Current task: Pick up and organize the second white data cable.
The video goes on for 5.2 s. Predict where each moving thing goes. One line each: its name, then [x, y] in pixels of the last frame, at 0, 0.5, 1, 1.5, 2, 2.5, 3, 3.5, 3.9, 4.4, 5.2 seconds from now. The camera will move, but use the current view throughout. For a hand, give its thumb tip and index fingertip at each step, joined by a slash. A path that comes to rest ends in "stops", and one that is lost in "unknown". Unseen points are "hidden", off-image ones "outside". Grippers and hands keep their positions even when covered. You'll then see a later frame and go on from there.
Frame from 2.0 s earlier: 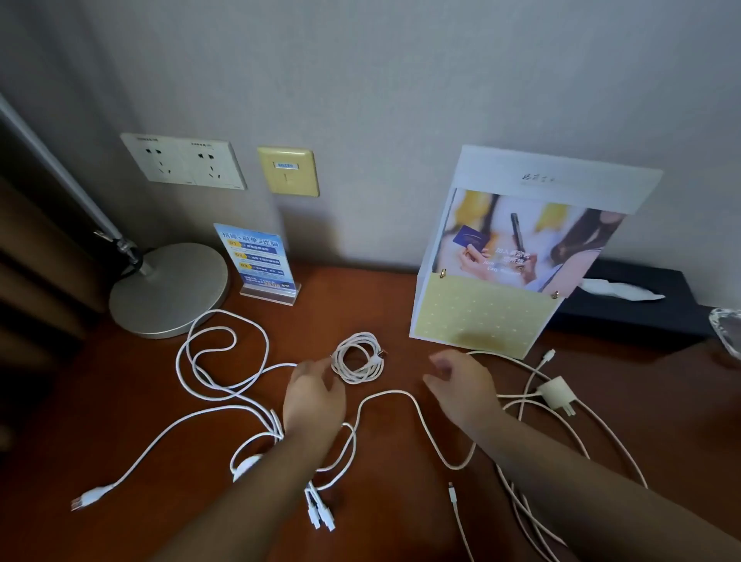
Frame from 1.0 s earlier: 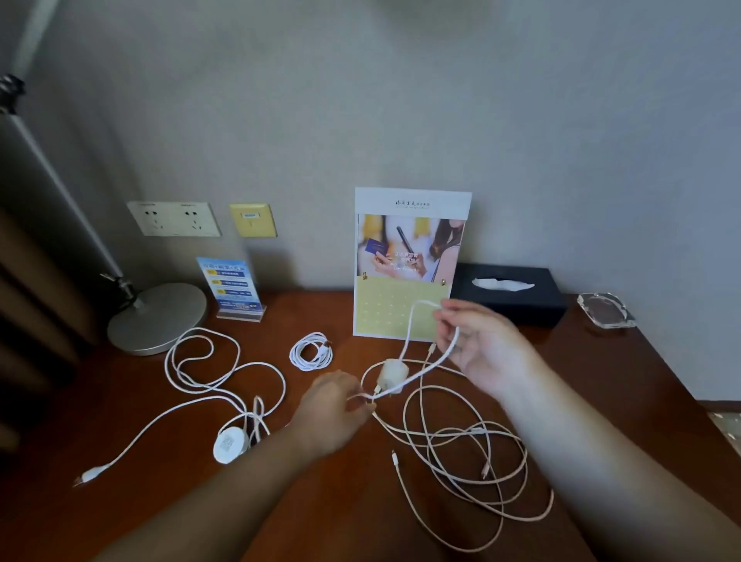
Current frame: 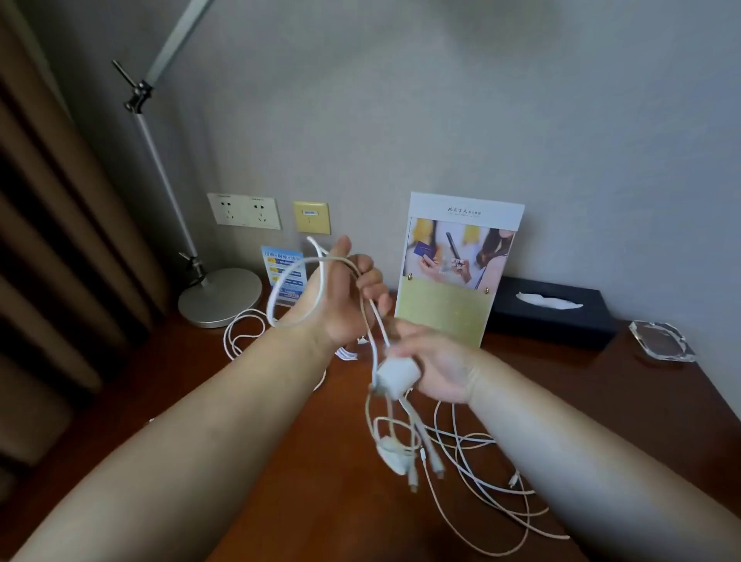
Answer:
white multi-head charging cable with round hub and plug: [370, 348] [438, 379] [412, 364] [382, 429] [390, 403] [403, 377] [402, 394] [395, 376] [410, 352] [414, 373] [416, 351]
left hand: [349, 235]/[365, 271] [427, 406]/[405, 412] [344, 345]/[331, 356] [355, 345]/[344, 355] [394, 349]/[395, 361] [362, 332]/[373, 341] [347, 364]/[344, 384] [399, 339]/[398, 339] [414, 309]/[415, 314] [403, 373]/[412, 343] [426, 292]/[439, 323]
right hand: [374, 356]/[361, 336] [502, 251]/[491, 262] [617, 320]/[604, 316] [537, 423]/[531, 441] [389, 389]/[400, 376] [440, 394]/[440, 359] [466, 382]/[483, 395] [392, 412]/[403, 423] [392, 344]/[395, 339] [413, 383]/[435, 416] [442, 298]/[445, 337]

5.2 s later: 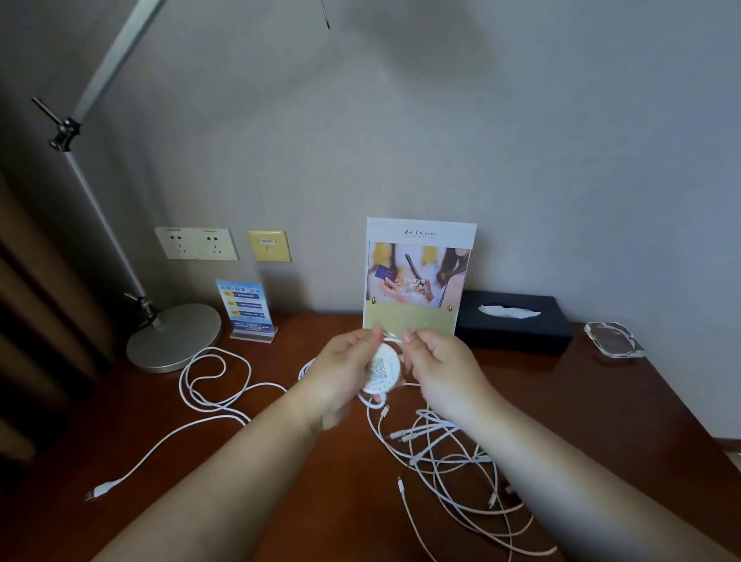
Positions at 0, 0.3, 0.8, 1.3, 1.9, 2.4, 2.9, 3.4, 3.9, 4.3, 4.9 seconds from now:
white multi-head charging cable with round hub and plug: [384, 377] [371, 371] [372, 348] [390, 374] [383, 353] [391, 372] [399, 408] [401, 369] [403, 440] [406, 439] [404, 377]
left hand: [386, 322]/[401, 354] [370, 314]/[380, 338] [372, 317]/[387, 325] [393, 365]/[391, 360] [387, 334]/[389, 338] [402, 362]/[402, 362] [424, 403]/[407, 415] [393, 345]/[411, 369] [421, 458]/[421, 430] [427, 410]/[414, 439] [396, 349]/[413, 364]
right hand: [401, 328]/[408, 369] [395, 331]/[401, 374] [398, 333]/[396, 377] [392, 371]/[404, 382] [403, 349]/[398, 366] [398, 368]/[407, 380] [400, 377]/[405, 393] [387, 362]/[390, 367] [402, 460]/[389, 409] [405, 409]/[403, 412] [428, 351]/[409, 361]

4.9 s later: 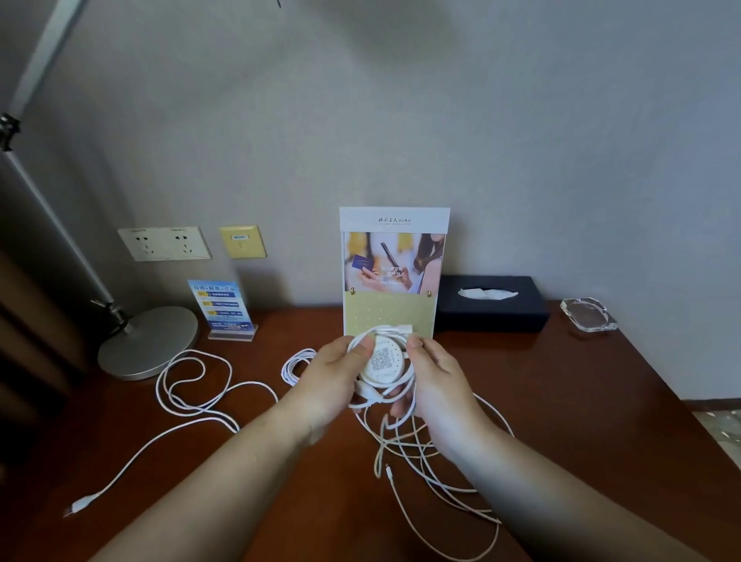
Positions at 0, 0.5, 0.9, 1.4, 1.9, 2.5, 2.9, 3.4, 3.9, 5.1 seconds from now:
white multi-head charging cable with round hub and plug: [382, 365] [384, 339] [346, 366] [397, 415] [388, 342] [382, 394] [415, 342] [359, 370] [366, 406] [339, 380]
left hand: [372, 338]/[391, 351] [375, 314]/[396, 337] [349, 348]/[334, 360] [415, 408]/[397, 414] [381, 339]/[382, 337] [373, 384]/[375, 385] [399, 351]/[408, 323] [344, 363]/[339, 372] [355, 409]/[344, 413] [327, 381]/[342, 382]
right hand: [405, 337]/[386, 349] [400, 322]/[376, 352] [399, 415]/[424, 425] [390, 368]/[390, 367] [393, 348]/[385, 367] [402, 395]/[421, 408] [400, 331]/[412, 352] [402, 433]/[384, 423] [405, 334]/[368, 349] [364, 366]/[352, 397]

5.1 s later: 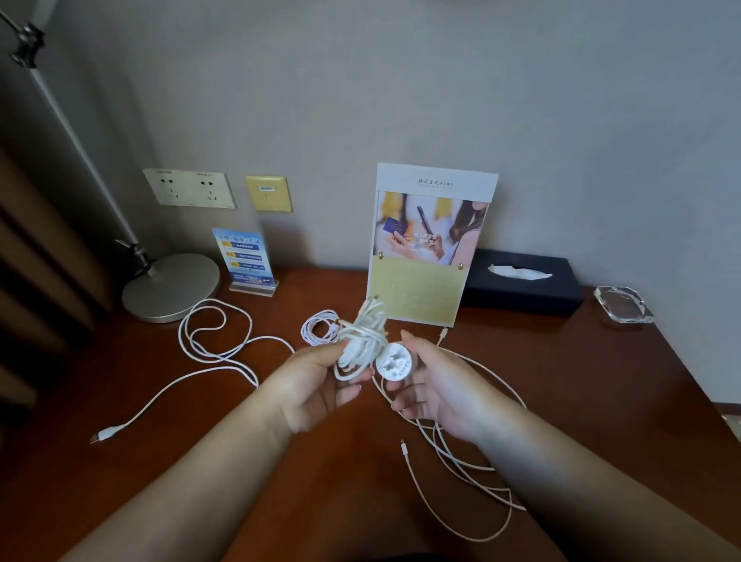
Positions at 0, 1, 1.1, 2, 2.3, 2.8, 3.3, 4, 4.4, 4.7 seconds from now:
white multi-head charging cable with round hub and plug: [368, 345] [360, 380] [348, 394] [332, 350] [332, 349] [329, 347] [331, 355] [340, 348] [332, 342] [336, 356]
left hand: [355, 344]/[371, 347] [348, 381]/[347, 375] [341, 392]/[338, 389] [318, 344]/[308, 331] [316, 345]/[308, 339] [317, 346]/[304, 332] [328, 370]/[304, 345] [335, 359]/[323, 359] [330, 347]/[307, 332] [323, 360]/[296, 335]
right hand: [396, 333]/[380, 363] [403, 338]/[392, 362] [386, 360]/[379, 379] [370, 352]/[360, 355] [355, 343]/[354, 358] [360, 353]/[368, 346] [465, 378]/[463, 375] [352, 351]/[359, 343] [345, 358]/[365, 337] [365, 368]/[379, 339]

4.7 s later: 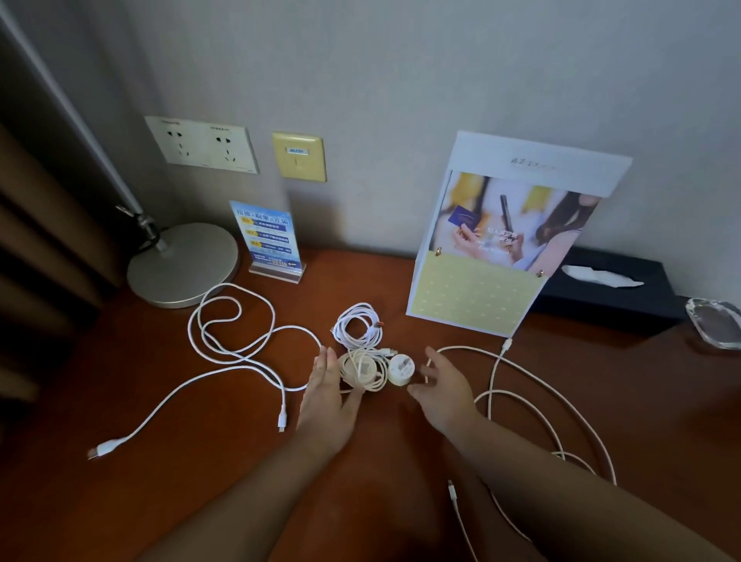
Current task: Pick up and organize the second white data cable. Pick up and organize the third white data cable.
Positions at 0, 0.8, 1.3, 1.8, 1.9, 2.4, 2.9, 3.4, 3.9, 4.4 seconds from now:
white data cable: [533, 435] [521, 477] [598, 465] [681, 285] [646, 246] [553, 357] [499, 401] [483, 345] [559, 268] [576, 254]
left hand: [361, 377]/[328, 342] [473, 474]/[465, 424] [622, 461]/[601, 409] [560, 345]/[605, 385] [537, 283]/[589, 323] [537, 227]/[578, 276] [565, 462]/[552, 535] [488, 280]/[554, 341] [529, 313]/[512, 348] [468, 383]/[456, 421]
right hand: [409, 389]/[426, 351] [523, 459]/[520, 456] [616, 371]/[619, 375] unknown

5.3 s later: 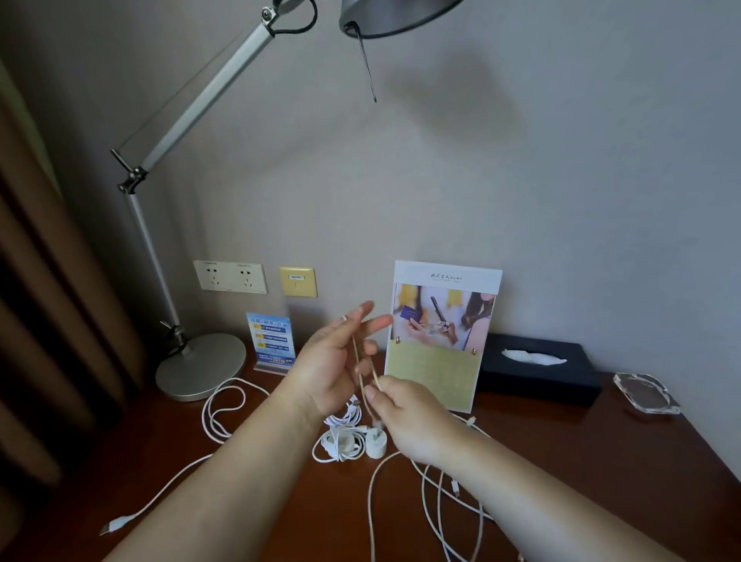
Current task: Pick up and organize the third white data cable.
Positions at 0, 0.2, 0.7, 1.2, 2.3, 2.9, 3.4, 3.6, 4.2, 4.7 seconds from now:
white data cable: [365, 377] [366, 389] [395, 378] [394, 396] [379, 419] [407, 418] [401, 456] [403, 442] [390, 400] [387, 414]
left hand: [364, 315]/[378, 308] [371, 332]/[373, 308] [397, 329]/[426, 362] [402, 369]/[415, 385] [371, 359]/[382, 359] [403, 356]/[456, 402] [393, 365]/[421, 390] [412, 384]/[410, 474] [386, 345]/[384, 369] [392, 384]/[359, 404]
right hand: [361, 386]/[372, 413] [368, 403]/[387, 421] [405, 352]/[409, 368] [392, 407]/[394, 417] [402, 447]/[410, 459] [415, 369]/[422, 397] [391, 462]/[414, 480] [416, 440]/[415, 444] [419, 396]/[410, 387] [399, 411]/[395, 407]

